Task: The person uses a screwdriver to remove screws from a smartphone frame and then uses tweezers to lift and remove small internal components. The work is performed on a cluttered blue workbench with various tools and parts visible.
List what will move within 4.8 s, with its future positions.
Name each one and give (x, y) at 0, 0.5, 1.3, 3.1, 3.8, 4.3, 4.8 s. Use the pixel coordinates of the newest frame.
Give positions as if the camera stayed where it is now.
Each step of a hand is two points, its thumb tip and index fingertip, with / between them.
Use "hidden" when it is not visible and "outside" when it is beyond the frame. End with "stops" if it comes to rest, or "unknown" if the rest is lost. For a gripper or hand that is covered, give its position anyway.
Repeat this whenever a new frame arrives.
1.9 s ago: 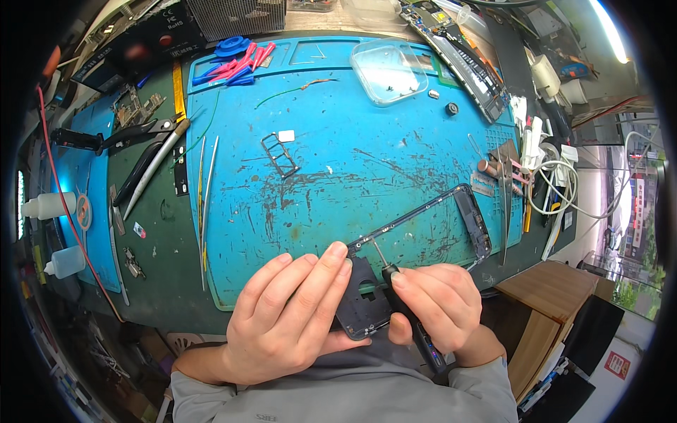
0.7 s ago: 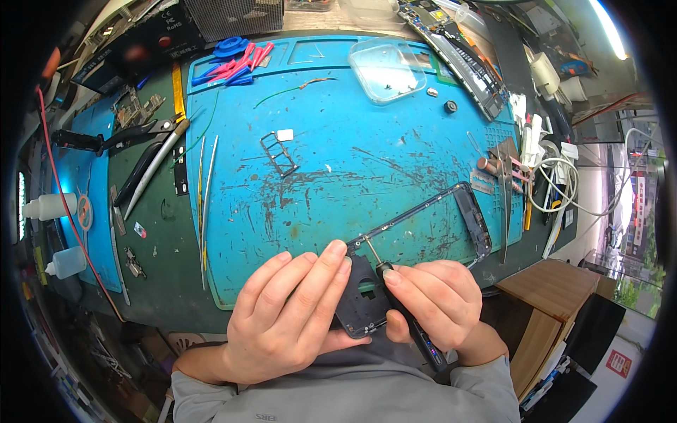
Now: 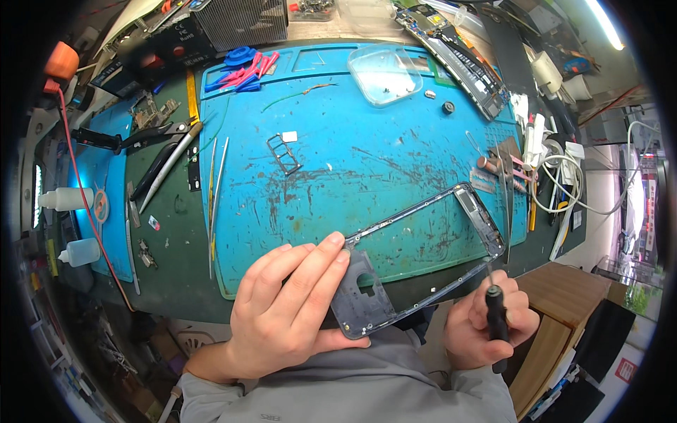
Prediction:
black-handled screwdriver: (496, 314) (506, 283) (259, 289) (298, 203) (296, 203) (291, 198) (225, 216)
dark smartphone frame: (418, 262) (417, 261) (407, 241) (405, 231) (404, 232) (404, 232) (399, 230)
metal tweezers: (509, 206) (509, 206) (509, 206) (430, 268) (429, 267) (430, 268) (442, 262)
left hand: (372, 331)/(336, 257) (367, 323)/(335, 256) (292, 325)/(301, 301) (321, 241)/(327, 210) (320, 242)/(325, 208) (317, 240)/(325, 209) (233, 275)/(224, 198)
right hand: (487, 361)/(506, 314) (506, 340)/(525, 263) (498, 204)/(517, 163) (385, 255)/(385, 222) (385, 256)/(384, 224) (387, 254)/(386, 223) (399, 235)/(400, 207)

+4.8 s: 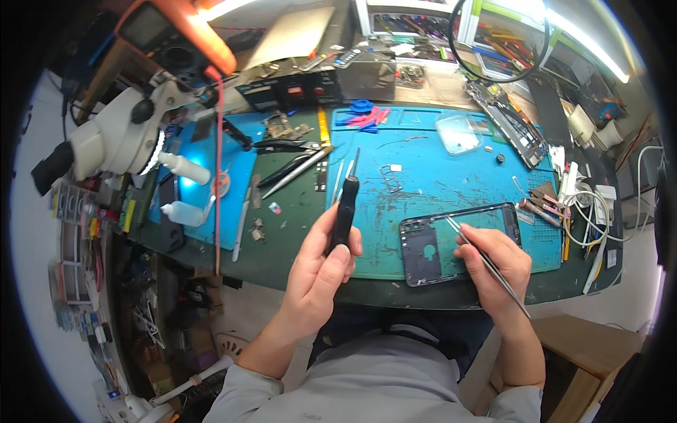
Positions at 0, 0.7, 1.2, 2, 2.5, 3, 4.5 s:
black-handled screwdriver: (346, 209) (225, 194) (237, 203) stops
dark smartphone frame: (460, 245) (460, 245) (460, 245) (470, 259) stops
metal tweezers: (489, 266) (489, 266) (479, 279) (462, 302) (460, 300) hidden (501, 279)
left hand: (342, 250)/(344, 200) (228, 213)/(215, 187) (236, 219)/(218, 197) (432, 313)/(422, 256) (429, 310)/(420, 256) (430, 311)/(419, 256) (429, 317)/(422, 252)
right hand: (460, 249)/(462, 227) (460, 248)/(465, 224) (451, 255)/(459, 234) (444, 281)/(450, 264) (443, 279)/(448, 263) unknown

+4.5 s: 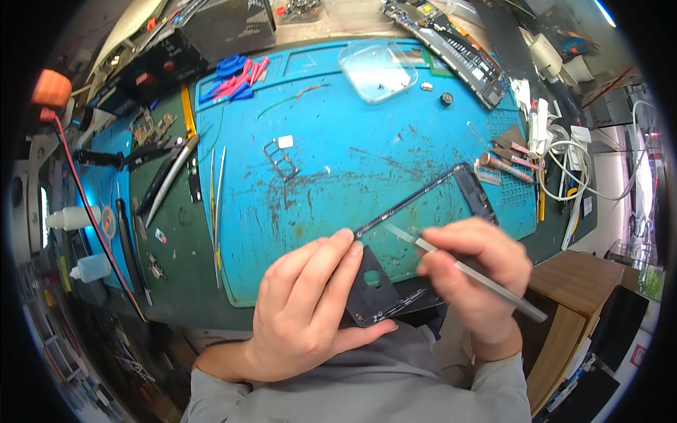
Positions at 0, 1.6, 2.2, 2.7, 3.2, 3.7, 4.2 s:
metal tweezers: (468, 272) (465, 235) (466, 232) (468, 212) (467, 209) (502, 193) (471, 59)
left hand: (381, 315)/(351, 246) (384, 314)/(353, 246) (383, 312)/(352, 244) (382, 312)/(352, 245) (381, 310)/(352, 247) (377, 316)/(361, 249) (310, 215)/(304, 161)
right hand: (416, 263)/(424, 235) (419, 239)/(411, 222) (417, 235)/(408, 217) (423, 214)/(409, 208) (424, 210)/(410, 207) (483, 182)/(454, 183) (427, 42)/(412, 56)

